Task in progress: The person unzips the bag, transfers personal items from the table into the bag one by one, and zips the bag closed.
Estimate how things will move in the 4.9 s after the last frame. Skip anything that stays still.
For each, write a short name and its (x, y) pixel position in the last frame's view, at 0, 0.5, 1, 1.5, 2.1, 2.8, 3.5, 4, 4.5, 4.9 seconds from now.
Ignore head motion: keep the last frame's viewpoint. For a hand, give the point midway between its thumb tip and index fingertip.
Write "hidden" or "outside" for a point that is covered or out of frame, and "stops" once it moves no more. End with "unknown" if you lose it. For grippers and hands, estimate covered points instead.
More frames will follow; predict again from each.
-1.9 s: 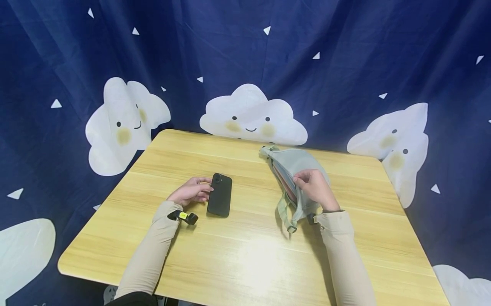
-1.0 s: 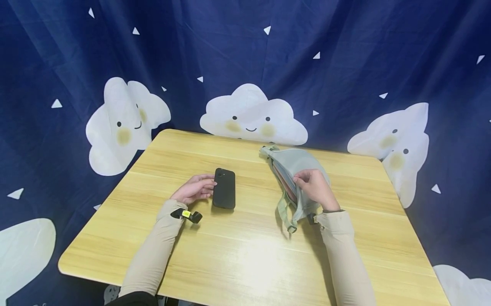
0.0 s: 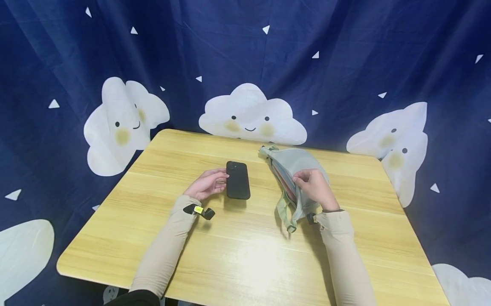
black smartphone: (238, 180) (243, 180) (251, 179) (258, 180) (266, 181) (272, 179) (275, 175) (278, 174) stops
left hand: (225, 173) (232, 174) (240, 173) (248, 174) (255, 175) (262, 174) (264, 171) (267, 170) (270, 170) (271, 171)

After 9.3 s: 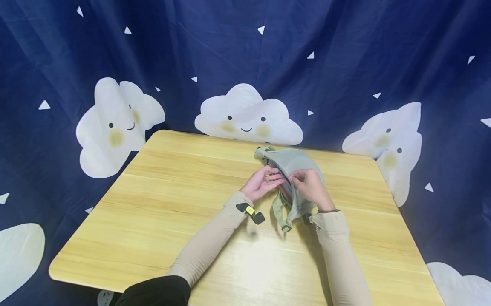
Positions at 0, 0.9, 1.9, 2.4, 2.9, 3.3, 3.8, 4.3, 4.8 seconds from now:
gray-green waist bag: (295, 167) (295, 168) (297, 178) (298, 179) (298, 178) (294, 177) (284, 173) (275, 171) (271, 171)
right hand: (288, 179) (289, 180) (327, 185) (325, 197) (318, 195) (319, 192) (314, 179) (305, 168) (304, 164)

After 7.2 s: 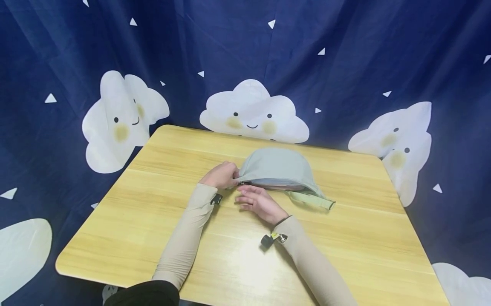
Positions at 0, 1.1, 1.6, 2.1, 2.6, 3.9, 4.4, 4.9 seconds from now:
right hand: (238, 192) (242, 192) (245, 190) (247, 190) stops

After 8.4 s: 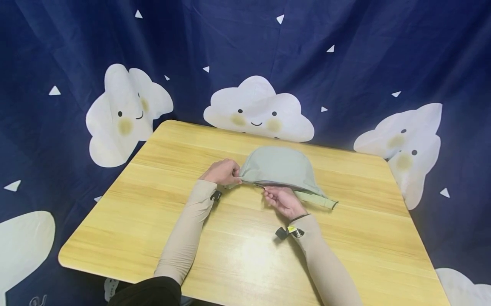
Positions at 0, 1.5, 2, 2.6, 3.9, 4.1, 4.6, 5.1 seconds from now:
right hand: (264, 191) (267, 192) (268, 191) (268, 191) (272, 192) stops

